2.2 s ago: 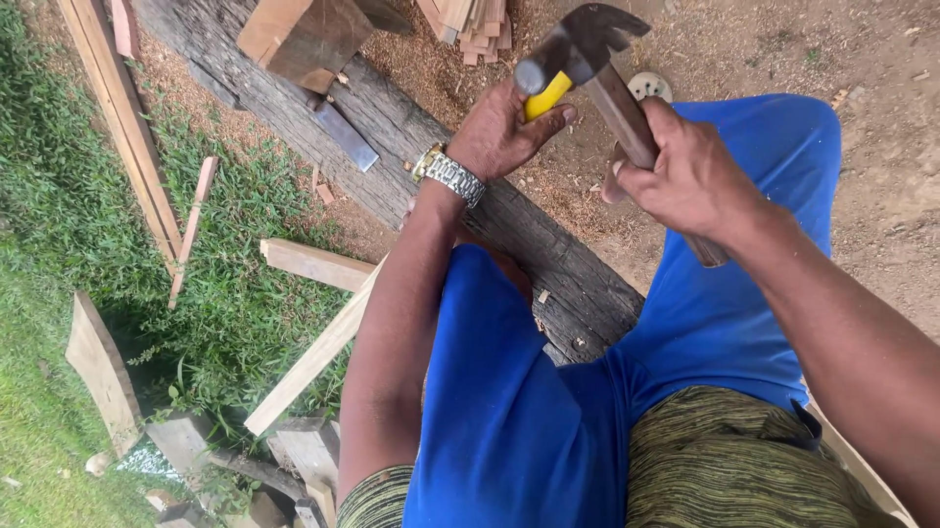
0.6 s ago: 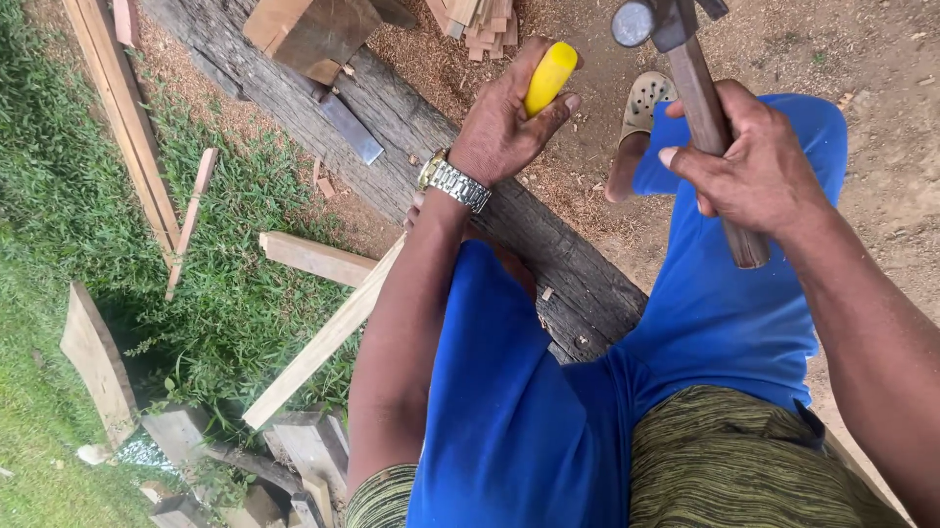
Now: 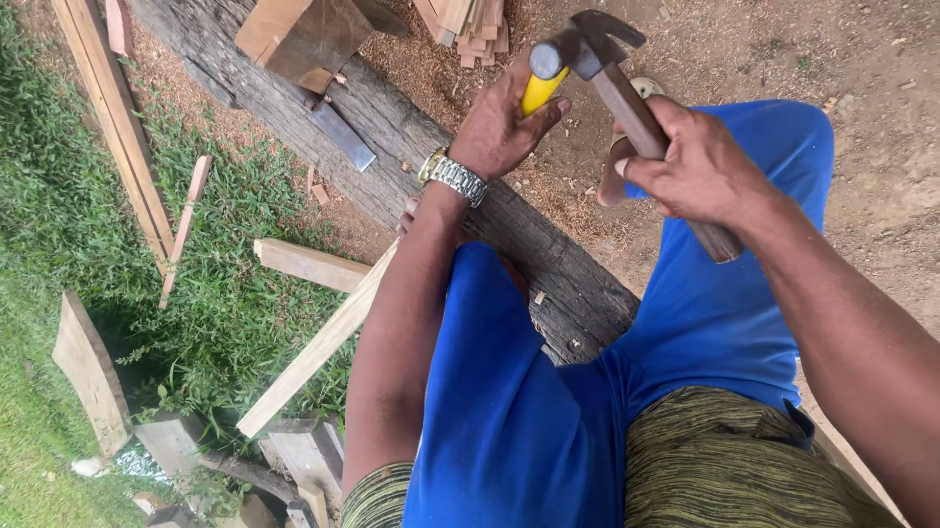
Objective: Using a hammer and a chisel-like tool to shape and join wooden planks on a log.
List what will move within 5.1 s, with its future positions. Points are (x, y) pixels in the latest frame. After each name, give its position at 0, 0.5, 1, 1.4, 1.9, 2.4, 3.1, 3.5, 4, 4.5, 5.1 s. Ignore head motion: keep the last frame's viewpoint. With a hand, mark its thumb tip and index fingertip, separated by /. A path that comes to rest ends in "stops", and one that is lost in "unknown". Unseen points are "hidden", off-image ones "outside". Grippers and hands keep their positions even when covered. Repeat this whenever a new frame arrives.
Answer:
claw hammer with wooden handle: (632, 114) (680, 115) (618, 114) (504, 153) (576, 156) (566, 175) (572, 164) (515, 135) (488, 118) (482, 111) (475, 126)
yellow-handled chisel: (539, 92) (482, 70) (388, 155) (422, 159) (532, 117) (519, 138) (521, 130) (471, 106) (445, 88) (439, 88) (435, 108)
long pale wooden plank with tenon: (341, 326) (341, 326) (341, 326) (341, 326) (324, 336) (357, 327) (373, 322) (379, 326) (366, 321) (340, 346) (329, 335)
left hand: (569, 105)/(545, 41) (517, 84)/(512, 39) (334, 131)/(351, 137) (305, 162)/(312, 145) (267, 372)/(298, 400) (325, 343)/(330, 362) (331, 386)/(337, 348) (347, 389)/(344, 352) (343, 362)/(340, 337) (335, 366)/(339, 348) (313, 363)/(329, 345)
right hand: (623, 169)/(622, 131) (645, 164)/(657, 126) (587, 177)/(611, 140) (493, 205)/(510, 163) (552, 189)/(567, 176) (545, 201)/(563, 195) (548, 198)/(566, 185) (503, 174)/(513, 154) (476, 156)/(485, 138) (462, 142)/(482, 122) (459, 161)/(478, 144)

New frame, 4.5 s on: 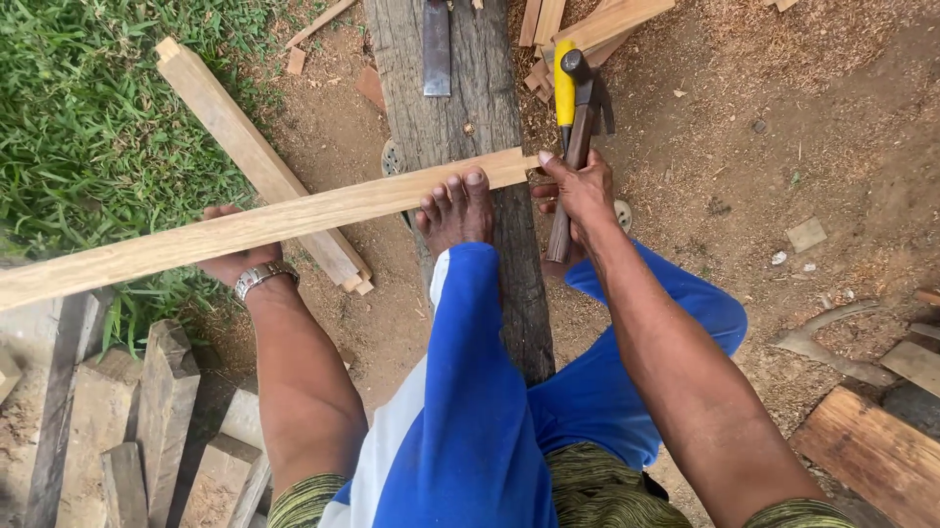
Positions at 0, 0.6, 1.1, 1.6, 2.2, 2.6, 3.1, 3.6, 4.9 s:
claw hammer with wooden handle: (577, 147) (565, 153) (630, 194) (598, 203) (697, 321) (699, 344) (698, 342) (697, 344) (759, 247)
yellow-handled chisel: (564, 97) (550, 107) (602, 134) (554, 132) (542, 88) (558, 103) (568, 117) (566, 124) (568, 131)
long pale wooden plank with tenon: (250, 229) (253, 210) (259, 229) (214, 288) stops
left hand: (176, 232)/(198, 216) (163, 215)/(184, 203) (183, 227)/(190, 247) (467, 128)/(459, 56) (593, 99)/(573, 85) (612, 119)/(572, 107) (615, 137)/(585, 113) (614, 144)/(584, 117) (614, 150)/(580, 133)
right hand: (543, 154)/(563, 152) (531, 166)/(547, 165) (591, 210)/(605, 202) (557, 241)/(566, 219) (659, 330)/(682, 326) (669, 346)/(691, 358) (669, 345)/(690, 355) (667, 345)/(688, 353) (675, 272)/(732, 269)

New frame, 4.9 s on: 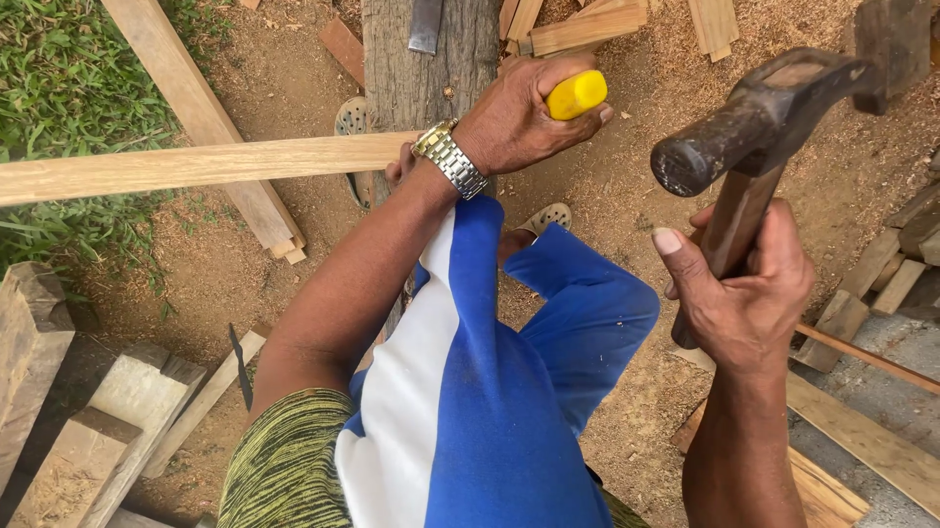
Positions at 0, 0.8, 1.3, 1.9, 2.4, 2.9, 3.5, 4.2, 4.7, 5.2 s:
claw hammer with wooden handle: (737, 208) (654, 179) (630, 172) (694, 187) (692, 186) (787, 191) (641, 178) (936, 257) (661, 177) (621, 192)
yellow-handled chisel: (574, 97) (556, 98) (562, 93) (570, 86) (569, 86) (567, 97) (551, 95) (561, 107) (545, 107) (542, 121)
left hand: (614, 119)/(583, 102) (594, 137)/(590, 100) (595, 132)/(590, 96) (607, 107)/(592, 82) (604, 108)/(586, 83) (605, 115)/(585, 95) (585, 132)/(581, 96) (596, 126)/(570, 112) (577, 139)/(575, 105) (574, 138)/(564, 115)
right hand: (663, 230)/(711, 229) (615, 223)/(667, 206) (609, 206)/(646, 192) (636, 213)/(678, 202) (636, 215)/(676, 202) (698, 194)/(742, 179) (615, 214)/(658, 203) (835, 188)/(873, 197) (625, 211)/(666, 193) (607, 215)/(630, 193)

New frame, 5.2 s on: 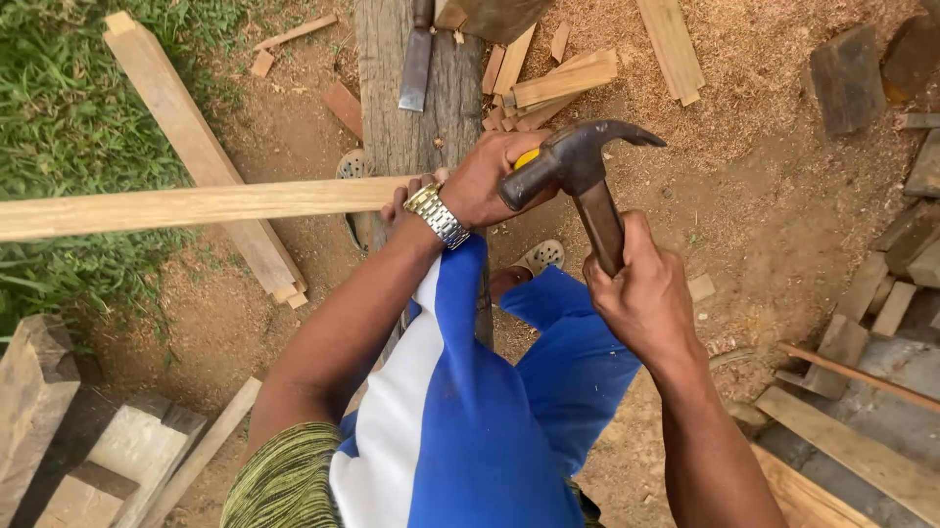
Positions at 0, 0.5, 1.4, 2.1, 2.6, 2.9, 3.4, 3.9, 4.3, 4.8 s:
claw hammer with wooden handle: (599, 220) (670, 212) (583, 196) (585, 218) (639, 227) (694, 234) (541, 217) (530, 223) (623, 235) (637, 245)
yellow-handled chisel: (526, 158) (535, 137) hidden hidden (526, 142) (531, 152) (452, 180) (457, 188) (524, 141) (530, 155)
left hand: (555, 173)/(545, 153) (572, 149)/(546, 141) (562, 157)/(546, 141) (545, 174)/(541, 152) (570, 161)/(534, 153) (570, 166)/(538, 154) (481, 192)/(482, 171) (472, 207)/(480, 184) (569, 157)/(544, 151) (565, 174)/(548, 167)
right hand: (588, 241)/(608, 221) (619, 236)/(649, 229) (579, 229)/(601, 204) (578, 242)/(597, 225) (604, 249)/(631, 237) (640, 246)/(666, 236) (553, 267)/(579, 234) (535, 274)/(559, 236) (597, 259)/(622, 251) (611, 265)/(639, 264)

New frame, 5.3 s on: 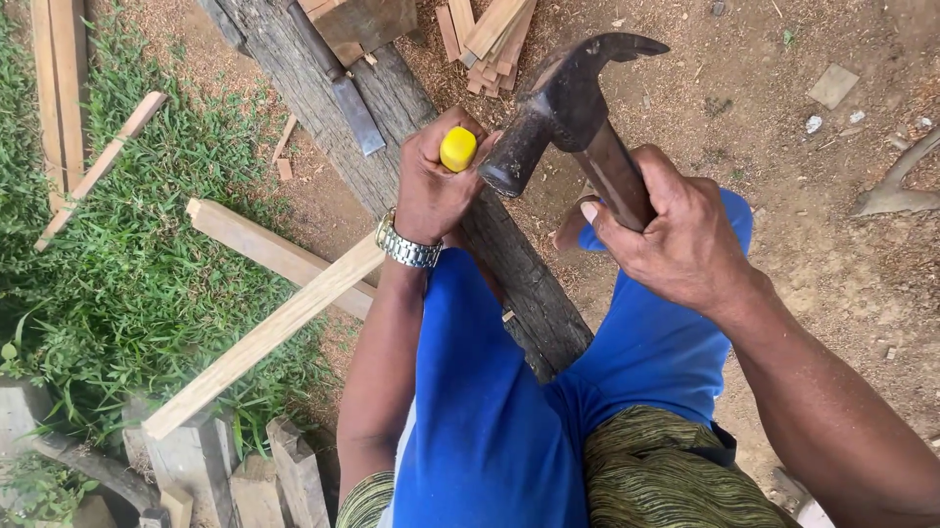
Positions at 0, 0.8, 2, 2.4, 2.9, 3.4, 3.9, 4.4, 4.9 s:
claw hammer with wooden handle: (611, 169) (609, 160) (545, 197) (511, 200) (512, 226) (650, 167) (693, 150) (657, 124) (683, 144)
yellow-handled chisel: (457, 150) (469, 149) hidden (449, 203) (489, 154) (532, 102) (556, 93) (549, 98) (554, 101)
left hand: (503, 139)/(476, 149) (517, 156)/(486, 146) (487, 177)/(476, 166) (479, 194)/(465, 173) (476, 195)/(469, 180) (563, 113)/(549, 99) (585, 115)/(564, 93) (575, 120)/(556, 89) (580, 125)/(563, 89)
right hand: (590, 212)/(621, 188) (584, 208)/(612, 181) (562, 242)/(582, 203) (551, 241)/(561, 203) (549, 254)/(553, 213) (630, 209)/(650, 167) (667, 176)/(692, 131) (646, 157)/(648, 110) (660, 176)/(670, 125)

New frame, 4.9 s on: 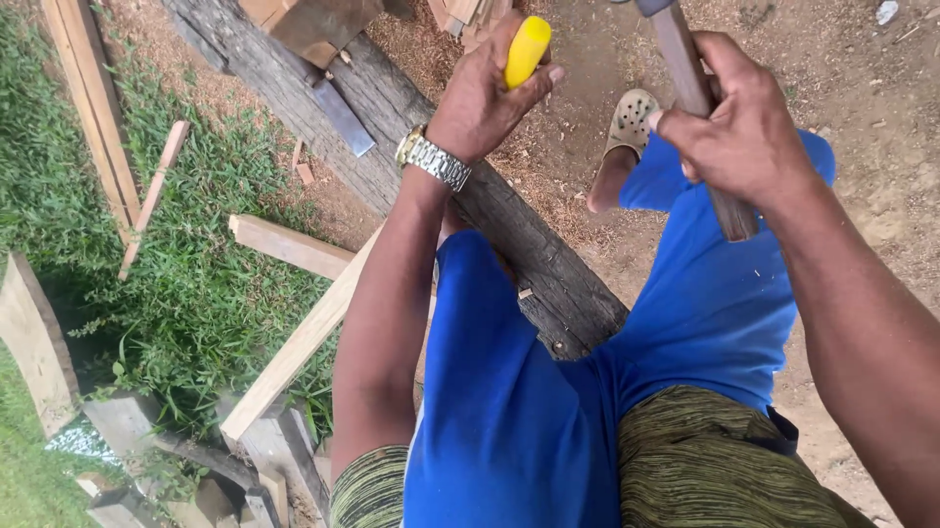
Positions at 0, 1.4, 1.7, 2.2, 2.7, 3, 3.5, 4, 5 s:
claw hammer with wooden handle: (687, 73) (639, 101) (607, 156) (527, 231) (559, 151) (570, 140) (469, 161) (528, 140) (653, 87)
yellow-handled chisel: (524, 54) (465, 93) (395, 148) (400, 164) (394, 152) (405, 146) (417, 162) (350, 157) (492, 54)
left hand: (558, 76)/(534, 38) (515, 109)/(500, 91) (448, 135)/(429, 147) (461, 146)/(450, 138) (442, 118)/(421, 137) (453, 127)/(430, 135) (461, 143)/(454, 125) (390, 115)/(385, 138) (531, 67)/(506, 44)
right hand: (663, 118)/(669, 52) (622, 154)/(635, 104) (585, 204)/(619, 160) (516, 245)/(532, 187) (561, 193)/(582, 155) (558, 191)/(594, 143) (509, 196)/(511, 145) (535, 184)/(556, 143) (617, 140)/(639, 81)

